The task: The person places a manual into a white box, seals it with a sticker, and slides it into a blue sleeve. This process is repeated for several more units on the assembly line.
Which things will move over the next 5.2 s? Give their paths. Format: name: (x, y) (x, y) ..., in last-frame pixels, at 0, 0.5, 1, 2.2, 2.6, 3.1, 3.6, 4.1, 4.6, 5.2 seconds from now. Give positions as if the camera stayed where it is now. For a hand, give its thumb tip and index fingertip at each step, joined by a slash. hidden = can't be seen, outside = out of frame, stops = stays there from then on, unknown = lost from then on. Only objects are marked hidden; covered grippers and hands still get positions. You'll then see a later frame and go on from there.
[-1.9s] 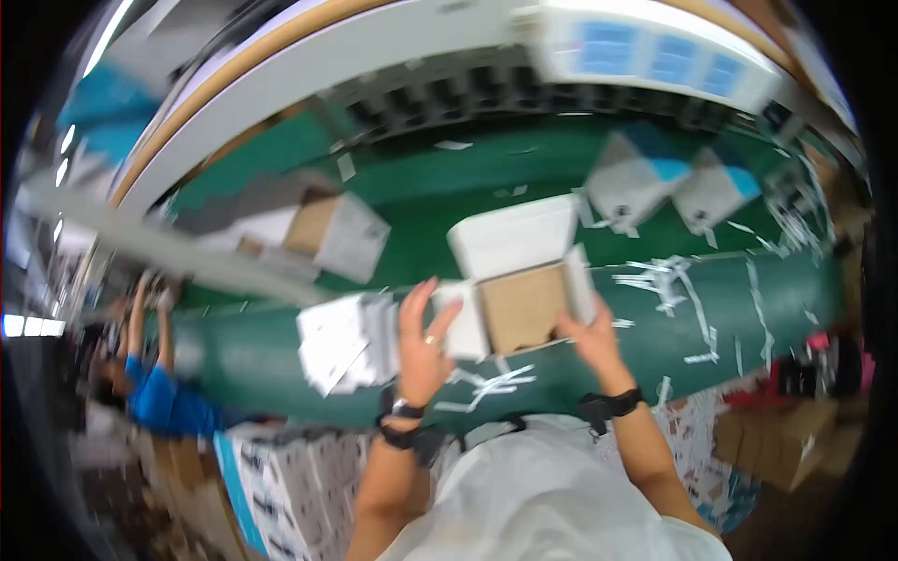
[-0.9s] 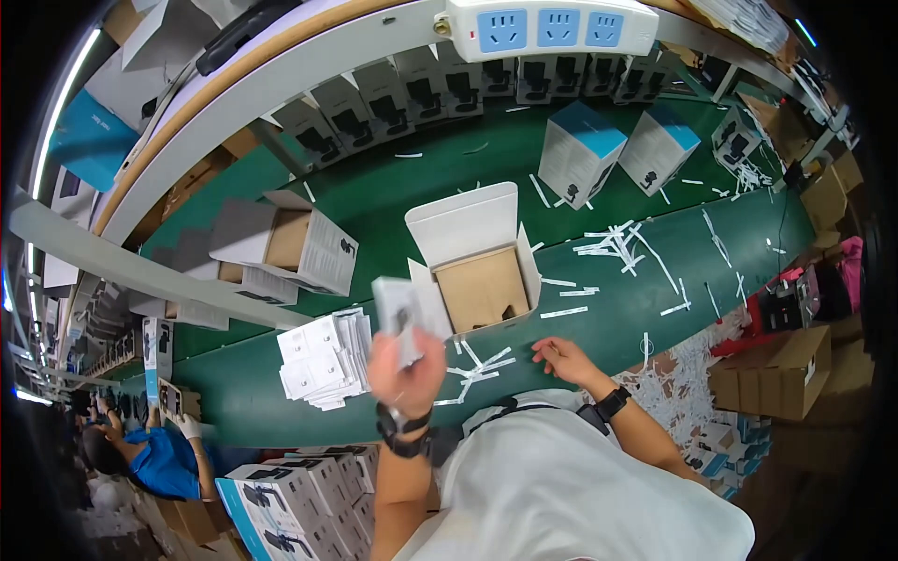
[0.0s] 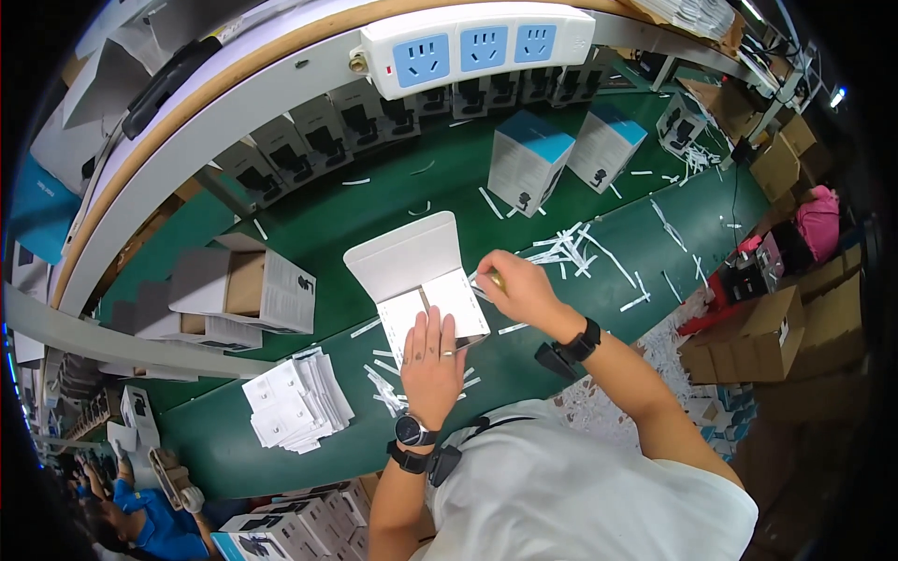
white product box with blue lid: (428, 306) (428, 305) (429, 304) (443, 311) (435, 307) (422, 321) (417, 326) (420, 321) (422, 321) (428, 302)
yellow-handled pick tool: (495, 279) (494, 280) hidden hidden hidden hidden (424, 338) (532, 291) (490, 343) (476, 306)
right hand: (481, 278)/(486, 272) (480, 279)/(486, 274) (405, 314)/(413, 305) (362, 336)/(371, 320) (491, 257)/(485, 259) (436, 282)/(427, 288) (415, 354)/(419, 336) (503, 312)/(498, 268) (478, 343)/(464, 323) (457, 346)/(433, 286)

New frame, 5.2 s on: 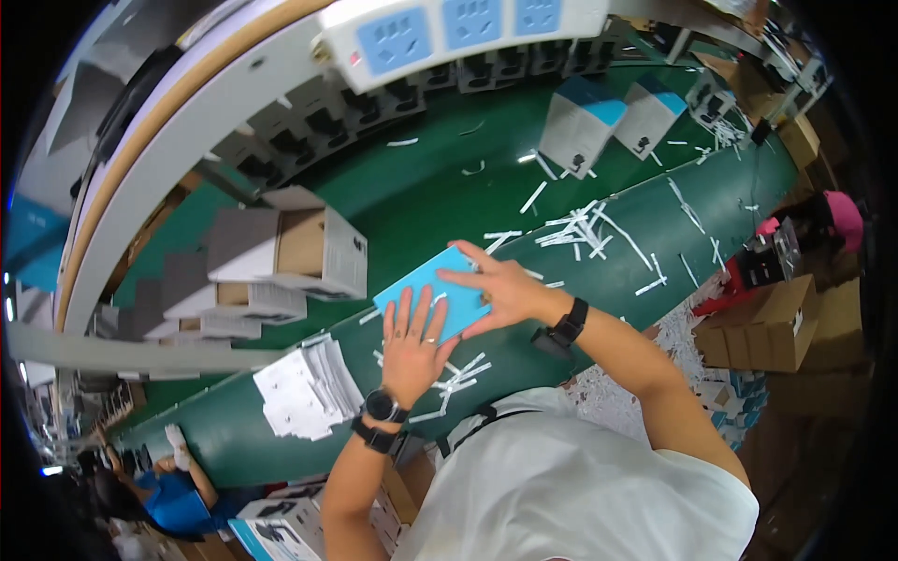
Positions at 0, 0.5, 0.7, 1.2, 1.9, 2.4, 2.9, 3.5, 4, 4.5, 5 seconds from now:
white product box with blue lid: (435, 297) (455, 193) (481, 171) (493, 152) stops
white product box with blue lid: (317, 250) (320, 258) (318, 250) (421, 304) (438, 312) (436, 314) (437, 298) (437, 297) (429, 296) (419, 304) (421, 305)
small white manual: hidden hidden hidden (282, 429) (292, 414) (355, 374) hidden hidden hidden hidden hidden
yellow-handled pick tool: (485, 297) (496, 299) (500, 300) (510, 302) (548, 292) (526, 308) (497, 328) (508, 272) (421, 291) (426, 259) (385, 312)
left hand: (453, 342)/(444, 302) (336, 286)/(305, 259) (335, 257)/(332, 260) (440, 343)/(440, 329) (319, 421)/(309, 400) (387, 348)/(367, 343) (467, 339)/(435, 294) (475, 341)/(458, 302) (476, 338)/(461, 317) (473, 339)/(456, 306) (459, 355)/(452, 332)
right hand: (467, 338)/(440, 278) (462, 215)/(472, 163) (491, 161)/(512, 125) (491, 297)/(495, 261) (528, 296)/(525, 286) (519, 332)/(511, 328) (490, 331)/(473, 306) (496, 268)/(503, 266) (408, 297)/(419, 287) (403, 265)/(417, 254) (370, 325)/(374, 311)

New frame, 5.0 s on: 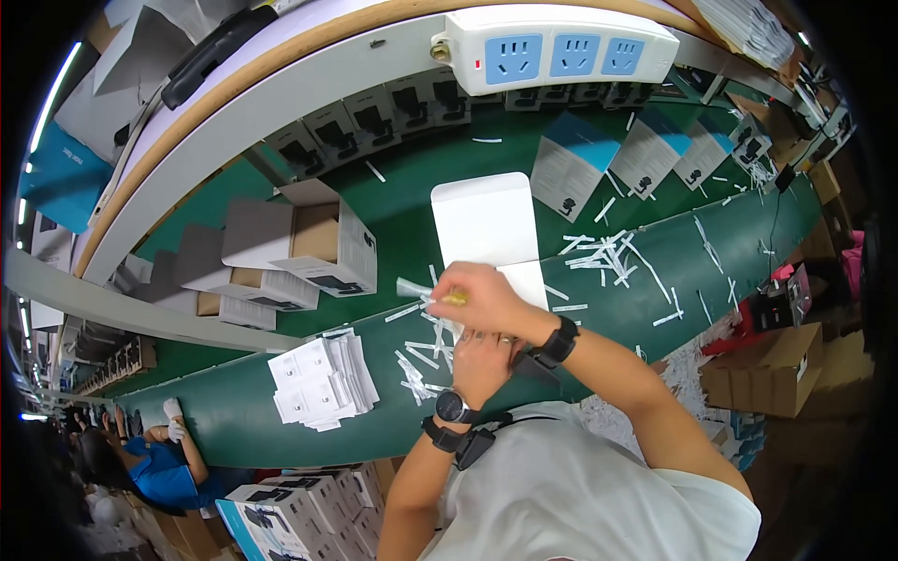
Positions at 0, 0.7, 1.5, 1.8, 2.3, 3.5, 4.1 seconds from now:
white product box with blue lid: (495, 295) (483, 312) (465, 314) (458, 317) (452, 314) (438, 308) (472, 210)
white product box with blue lid: (328, 243) (328, 243) (328, 243) (328, 243) (328, 243) (328, 243) (383, 281)
yellow-handled pick tool: (453, 297) (498, 315) (484, 324) (479, 327) (583, 297) (496, 323) (493, 257)
left hand: (509, 354)/(507, 331) (493, 353)/(486, 329) (483, 353)/(479, 334) (480, 354)/(476, 334) (454, 346)/(426, 311) (438, 348)/(422, 284) (379, 343)/(386, 327)
right hand: (436, 308)/(441, 295) (487, 328)/(492, 315) (471, 328)/(477, 318) (466, 336)/(472, 324) (546, 320)/(553, 275) (468, 350)/(459, 294) (466, 269)/(477, 225)

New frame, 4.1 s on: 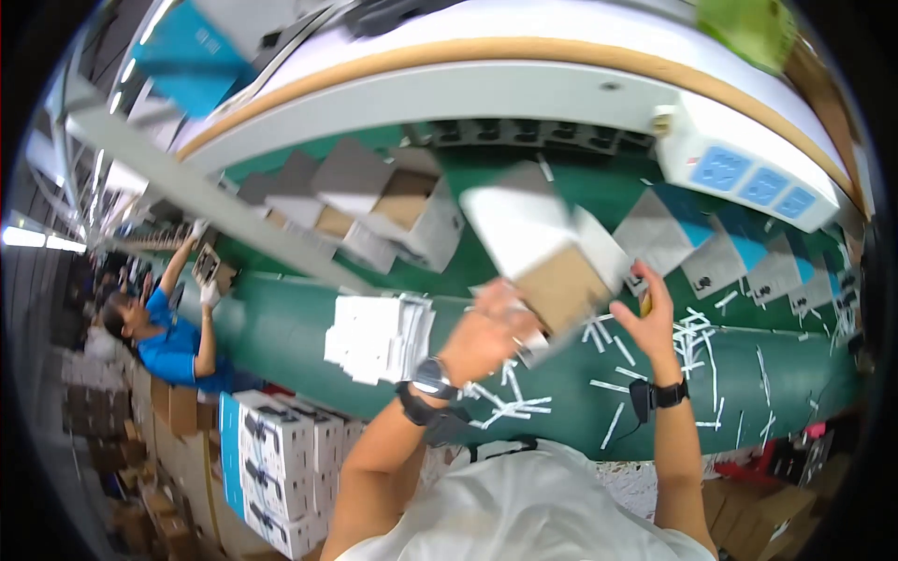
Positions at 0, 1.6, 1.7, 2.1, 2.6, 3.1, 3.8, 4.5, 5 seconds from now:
white product box with blue lid: (554, 280) (554, 352) (556, 351) (553, 351) (555, 349) (554, 345) (557, 365) (559, 359) (555, 356)
yellow-handled pick tool: (645, 303) (586, 414) (595, 409) (619, 358) (613, 359) (524, 338) (574, 370) (642, 389) (590, 408)
left hand: (513, 339)/(531, 326) (547, 403)/(550, 354) (554, 410)/(564, 360) (553, 403)/(565, 365) (551, 401)/(565, 364) (551, 404)/(550, 390) (540, 402)/(546, 377) (534, 394)/(530, 350) (529, 398)/(545, 364)
right hand: (618, 303)/(642, 267) (571, 416)/(572, 382) (575, 416)/(574, 382) (611, 350)/(618, 349) (603, 352)/(611, 355) (506, 337)/(521, 331) (550, 380)/(563, 368) (612, 400)/(626, 354) (582, 397)/(585, 380)

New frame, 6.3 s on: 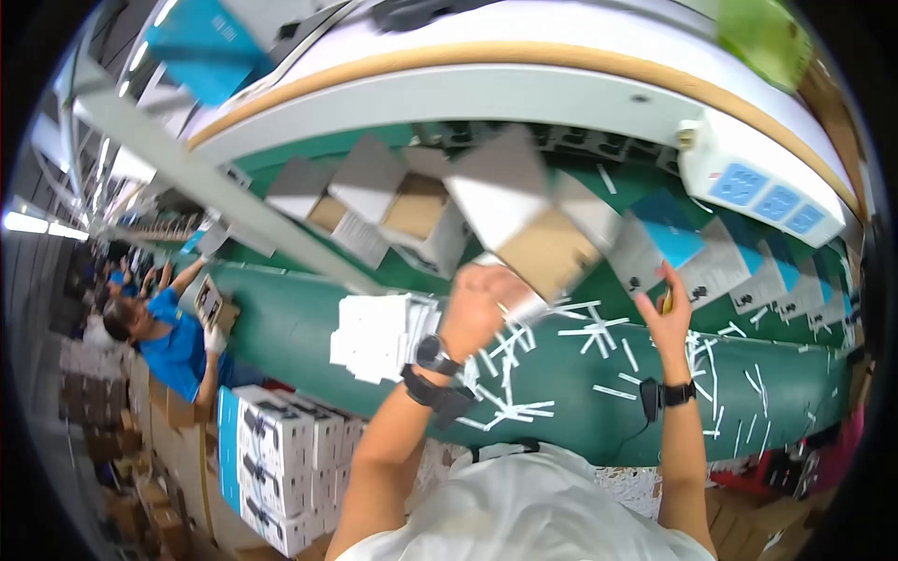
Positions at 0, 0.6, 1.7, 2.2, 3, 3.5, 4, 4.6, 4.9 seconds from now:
white product box with blue lid: (547, 252) (562, 361) (572, 369) (577, 355) (577, 348) (577, 348) (574, 343) (585, 353) (578, 364)
small white manual: (369, 351) (369, 347) (516, 382) hidden hidden hidden hidden hidden hidden
yellow-handled pick tool: (666, 300) hidden (611, 409) (594, 405) (632, 362) (622, 363) (566, 331) (669, 276) (587, 365)
left hand: (509, 307)/(526, 292) (378, 364)/(380, 347) (495, 372)/(483, 360) (545, 370)/(555, 337) (566, 395)/(583, 357) (566, 396)/(583, 358) (573, 395)/(579, 369) (579, 405)/(594, 365) (556, 395)/(563, 374)
right hand: (637, 297)/(662, 266) (594, 379)/(614, 358) (600, 404)/(596, 395) (581, 409)/(591, 373) (625, 351)/(629, 353) (615, 354)/(623, 354) (554, 324)/(567, 324) (709, 237)/(657, 235) (576, 379)/(578, 359)

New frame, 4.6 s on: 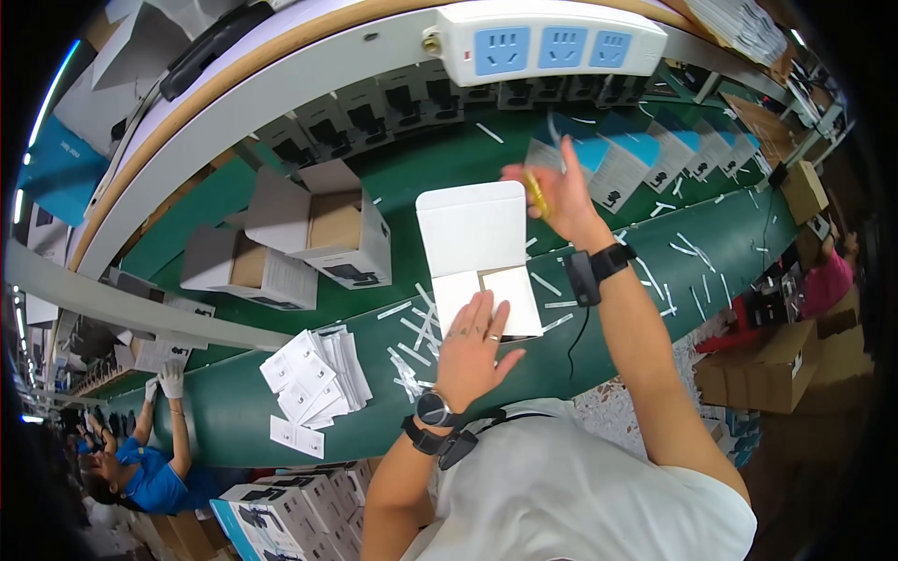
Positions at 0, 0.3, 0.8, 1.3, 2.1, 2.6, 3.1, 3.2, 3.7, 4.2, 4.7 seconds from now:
white product box with blue lid: (484, 297) (479, 309) (481, 310) (485, 307) (482, 308) (483, 314) (479, 315) (487, 320) (472, 326) (483, 323) (474, 329)
yellow-handled pick tool: (535, 194) (493, 307) (495, 322) (593, 283) (552, 337) (535, 357) (567, 320) (573, 312) (601, 274) (524, 329) (525, 330)
left hand: (514, 348)/(506, 305) (484, 348)/(481, 327) (484, 352)/(479, 329) (482, 343)/(425, 301) (471, 354)/(461, 331) (464, 367)/(470, 339) (486, 364)/(484, 328) (486, 362)/(482, 311) (346, 324)/(341, 289) (490, 366)/(466, 290) (456, 376)/(449, 311)
right hand: (556, 141)/(508, 165) (489, 324)/(482, 306) (485, 335)/(483, 321) (561, 304)/(571, 270) (531, 340)/(527, 317) (524, 350)/(518, 335) (512, 358)/(497, 293) (511, 363)/(497, 299) (583, 264)/(580, 259) (500, 367)/(487, 297) (511, 365)/(486, 311)

